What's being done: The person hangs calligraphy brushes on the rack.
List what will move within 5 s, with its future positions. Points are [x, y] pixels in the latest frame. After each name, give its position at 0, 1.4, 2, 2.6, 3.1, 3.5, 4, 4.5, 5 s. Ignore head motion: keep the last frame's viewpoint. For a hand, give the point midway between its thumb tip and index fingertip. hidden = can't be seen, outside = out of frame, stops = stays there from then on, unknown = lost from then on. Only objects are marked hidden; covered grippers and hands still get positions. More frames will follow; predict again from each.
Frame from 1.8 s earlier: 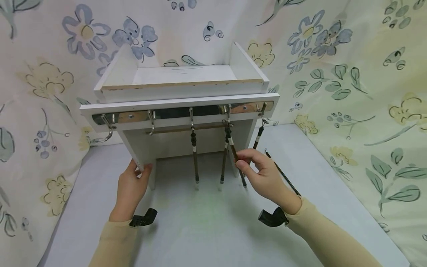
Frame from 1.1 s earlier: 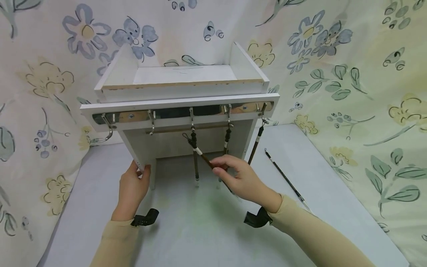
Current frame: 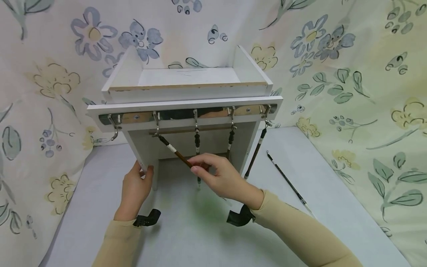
brown-handled calligraphy brush: [188, 163] [188, 164] [173, 165] [170, 164] [168, 161] stops
right hand: [189, 169] [189, 171] [173, 173] [170, 172] [171, 173] [181, 177] [209, 175] [241, 177] [267, 172]

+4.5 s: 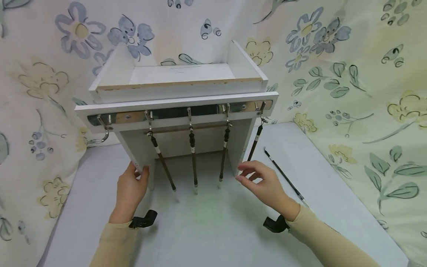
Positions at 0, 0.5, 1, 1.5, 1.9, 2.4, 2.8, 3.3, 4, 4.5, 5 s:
black-handled calligraphy brush: [286, 177] [286, 177] [286, 177] [285, 176] [285, 175] [284, 174] [285, 174] [286, 172] [287, 163] [286, 158] [288, 154]
right hand: [238, 175] [264, 170] [279, 164] [283, 166] [282, 168] [282, 169] [281, 170] [283, 167] [283, 157] stops

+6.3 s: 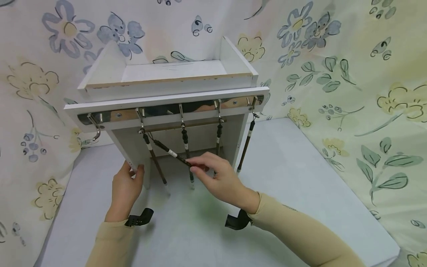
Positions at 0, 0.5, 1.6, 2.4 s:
black-handled calligraphy brush: [188, 164] [157, 163] [143, 164] [133, 168]
right hand: [188, 168] [159, 169] [145, 168] [137, 175]

